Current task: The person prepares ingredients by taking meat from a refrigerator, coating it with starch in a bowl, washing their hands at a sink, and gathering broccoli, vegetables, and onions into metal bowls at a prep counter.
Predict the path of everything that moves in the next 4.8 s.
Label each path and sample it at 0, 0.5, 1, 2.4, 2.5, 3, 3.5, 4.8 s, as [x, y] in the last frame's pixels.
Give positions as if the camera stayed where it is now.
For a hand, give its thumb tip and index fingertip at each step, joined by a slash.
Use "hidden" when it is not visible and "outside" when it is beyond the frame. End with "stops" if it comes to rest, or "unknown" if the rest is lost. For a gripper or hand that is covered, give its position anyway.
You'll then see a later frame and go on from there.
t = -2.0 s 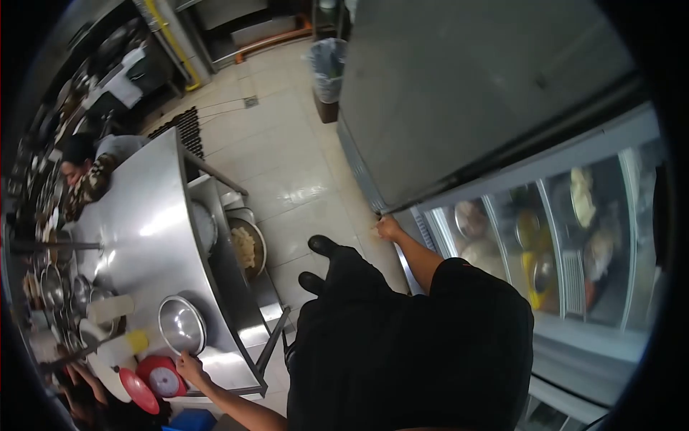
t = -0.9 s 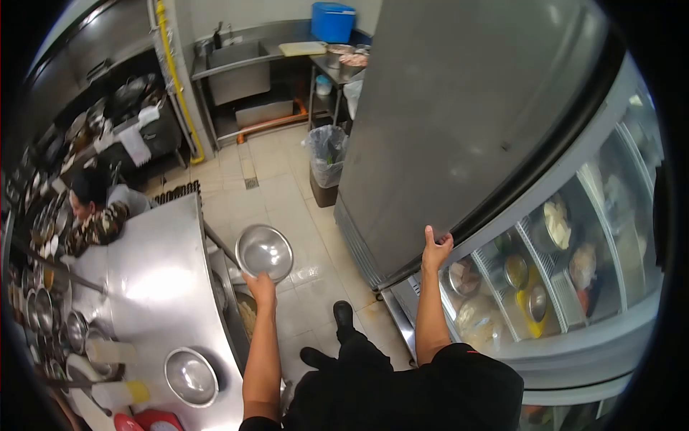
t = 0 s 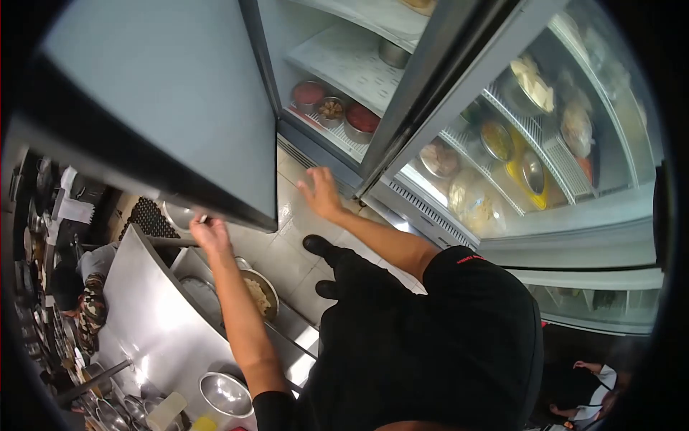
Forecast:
steel mixing bowl: [181, 213] hidden hidden [338, 143] [337, 142] [305, 149] [204, 307] outside
solid gray refrigerator door: [172, 97] [165, 125] [168, 140] [188, 143] stops
handful of raw meat slices: hidden hidden hidden [360, 121] [352, 118] [301, 150] [209, 311] outside
left hand: [195, 217]/[198, 204] [135, 206]/[139, 200] [125, 220]/[127, 220] [331, 153]/[328, 154] [332, 151]/[330, 152] [294, 163]/[300, 162] [203, 329]/[213, 323] outside
right hand: [302, 183]/[312, 171] [365, 111]/[379, 108] [362, 112]/[375, 109] [370, 110]/[376, 105] [353, 111]/[358, 106] [309, 148]/[302, 138] [179, 214]/[178, 215] [236, 337]/[241, 329]

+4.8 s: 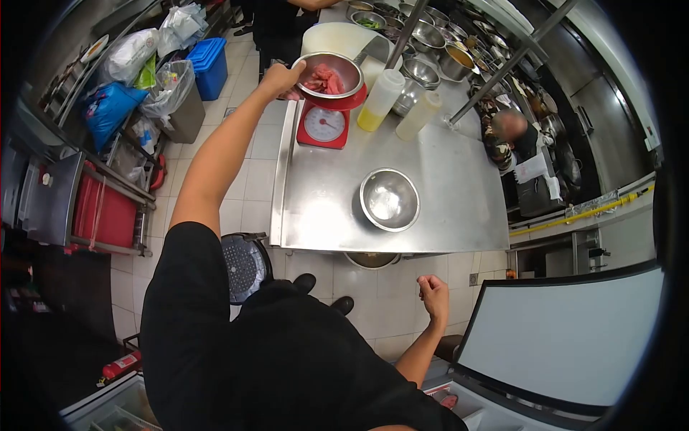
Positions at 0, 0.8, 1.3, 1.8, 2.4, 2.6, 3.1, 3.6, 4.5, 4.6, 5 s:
steel mixing bowl: [327, 77] [323, 79] [393, 168] [418, 206] [424, 209] [420, 208] [404, 221] [427, 276] [433, 308] [435, 309] [425, 296]
solid gray refrigerator door: [560, 334] [560, 334] [554, 321] [545, 340] [503, 362] outside stops
handful of raw meat slices: [323, 80] [323, 77] [392, 174] [418, 210] [423, 212] [421, 211] [405, 222] [426, 276] [430, 306] [432, 302] [422, 298]
left hand: [304, 64]/[294, 86] [303, 76]/[298, 78] [372, 176]/[365, 179] [402, 213]/[400, 215] [409, 217]/[409, 215] [404, 218]/[405, 216] [390, 238]/[381, 215] [418, 260]/[414, 254] [434, 293]/[430, 296] [436, 293]/[432, 295] [426, 280]/[423, 282]
right hand: [421, 277]/[420, 285] [483, 286]/[481, 286] [540, 262]/[544, 257] [528, 272]/[531, 274] [449, 266]/[452, 270] [423, 239]/[428, 237] [413, 230]/[417, 226] [428, 184]/[425, 176] [427, 310]/[439, 299] [421, 306]/[432, 295] [425, 302]/[433, 294]

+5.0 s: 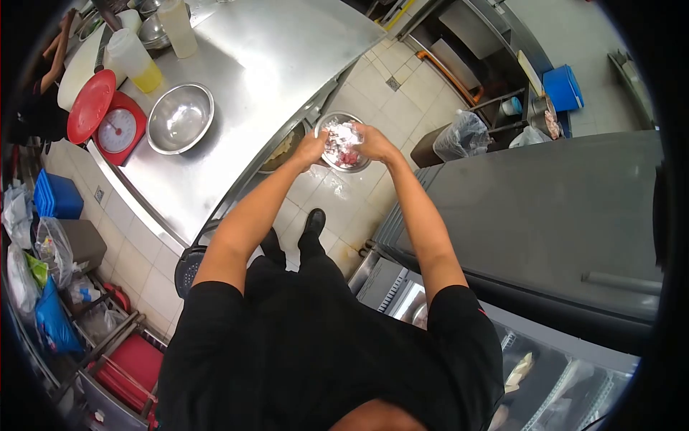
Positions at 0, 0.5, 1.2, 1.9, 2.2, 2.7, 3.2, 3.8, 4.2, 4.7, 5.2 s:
steel mixing bowl: [343, 142] [352, 137] [331, 130] [341, 138] [334, 136] [336, 138] [330, 135] [324, 129] [329, 129] [320, 107] [282, 65]
handful of raw meat slices: [343, 145] [344, 130] [332, 134] [338, 139] [329, 142] [335, 140] [329, 137] [324, 135] [327, 127] [319, 113] [284, 68]
left hand: [327, 130]/[329, 132] [333, 124]/[335, 127] [318, 116]/[321, 122] [322, 123]/[324, 132] [314, 123]/[316, 126] [318, 126]/[315, 123] [313, 126]/[309, 126] [302, 121]/[297, 115] [309, 121]/[306, 118] [297, 99]/[290, 95] [259, 59]/[255, 69]
right hand: [349, 147]/[350, 132] [335, 137]/[340, 128] [338, 149]/[333, 118] [333, 139]/[340, 126] [327, 159]/[330, 144] [336, 151]/[337, 134] [331, 144]/[326, 128] [324, 154]/[330, 126] [330, 132]/[329, 120] [328, 120]/[321, 107] [344, 39]/[339, 35]

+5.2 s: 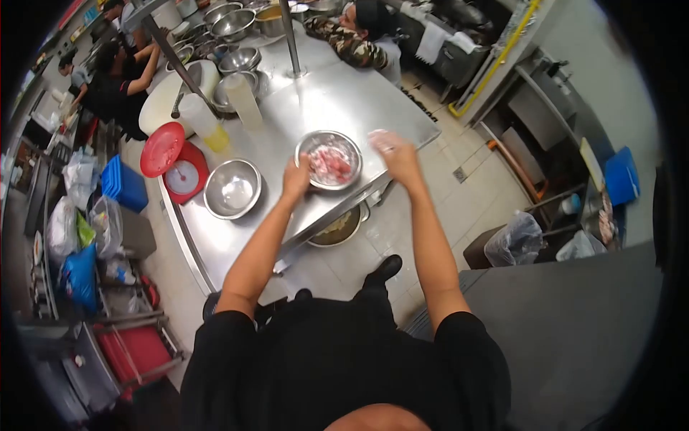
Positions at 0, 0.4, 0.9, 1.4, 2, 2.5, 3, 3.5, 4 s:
steel mixing bowl: [328, 161] [302, 133] stops
handful of raw meat slices: [329, 164] [305, 134] stops
chrome faucet handle: hidden hidden hidden [580, 83] [564, 87] stops
left hand: [305, 154]/[303, 160] [356, 111]/[335, 99] [498, 106]/[489, 94] [545, 87]/[541, 79] [560, 76]/[559, 75] [562, 79]/[560, 79] [563, 83]/[561, 84] [554, 85]/[554, 88] [565, 84]/[561, 81]
right hand: [379, 147]/[377, 142] [512, 161]/[513, 166] [565, 136]/[565, 139] [575, 108]/[574, 108] [558, 92]/[559, 93] [552, 78]/[551, 77] [554, 78]/[551, 76] [555, 85]/[554, 83] [557, 85]/[558, 86]

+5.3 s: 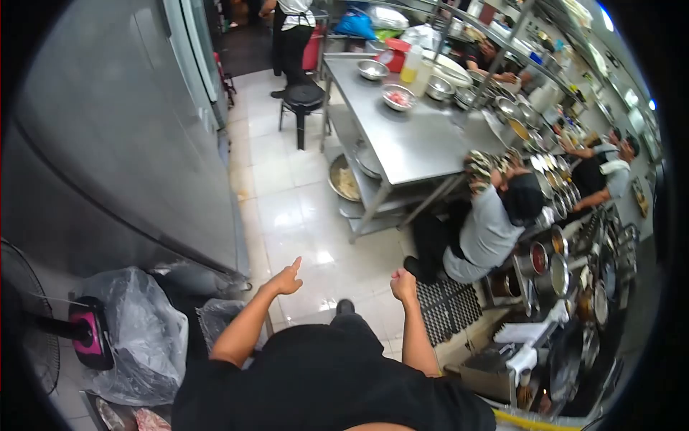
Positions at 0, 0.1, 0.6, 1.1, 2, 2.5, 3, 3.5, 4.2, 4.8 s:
steel mixing bowl: [372, 69] [372, 69] [372, 69] [368, 65] [265, 42] [251, 37] [229, 53] [254, 60] [272, 44] [268, 51]
glass refrigerator door: [194, 65] [194, 65] [194, 65] [194, 65] [194, 65] [194, 65] [194, 65] [166, 65] [200, 14] [227, 34]
left hand: [300, 283]/[297, 258] [286, 268]/[278, 244] [247, 201]/[232, 191] [240, 147]/[233, 146] [259, 52]/[260, 57] [248, 48]/[244, 44] [232, 62]/[226, 62] [264, 66]/[266, 63] [273, 52]/[275, 52] [278, 54]/[273, 61]
right hand: [395, 281]/[396, 276] [372, 252]/[372, 245] [351, 86]/[345, 92] [367, 77]/[364, 78] [275, 49]/[276, 51] [253, 40]/[252, 44] [230, 35]/[231, 37] [206, 19]/[202, 27] [256, 15]/[254, 16] [249, 47]/[247, 46]

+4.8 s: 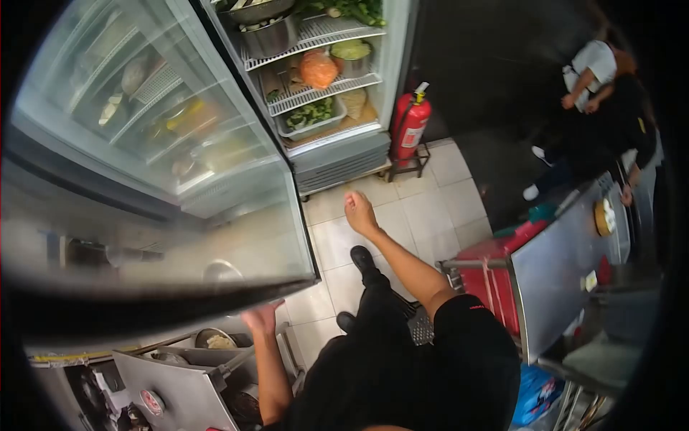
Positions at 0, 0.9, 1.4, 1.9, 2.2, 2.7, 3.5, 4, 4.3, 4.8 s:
steel mixing bowl: [224, 276] [286, 292] [293, 243] [295, 236] [297, 208] [304, 212] [324, 155] [316, 147] [309, 160] [311, 173]
glass refrigerator door: [162, 183] [233, 113] stops
handful of broccoli florets: hidden hidden hidden hidden hidden hidden [327, 117] [316, 147] [308, 160] [310, 175]
left hand: [242, 294]/[251, 281] [295, 299]/[306, 297] [290, 256]/[292, 259] [293, 248]/[288, 244] [290, 225]/[280, 207] [287, 220]/[288, 221] [310, 157]/[318, 170] [300, 152]/[315, 160] [291, 166]/[306, 176] [294, 178]/[308, 187]
right hand: [346, 202]/[347, 196] [312, 108]/[311, 103] [313, 110]/[312, 104] [313, 110]/[312, 104] [309, 111]/[309, 105] [312, 110]/[312, 104] [316, 109]/[317, 105] [317, 129]/[316, 122] [316, 129]/[316, 118] [317, 124]/[314, 113]

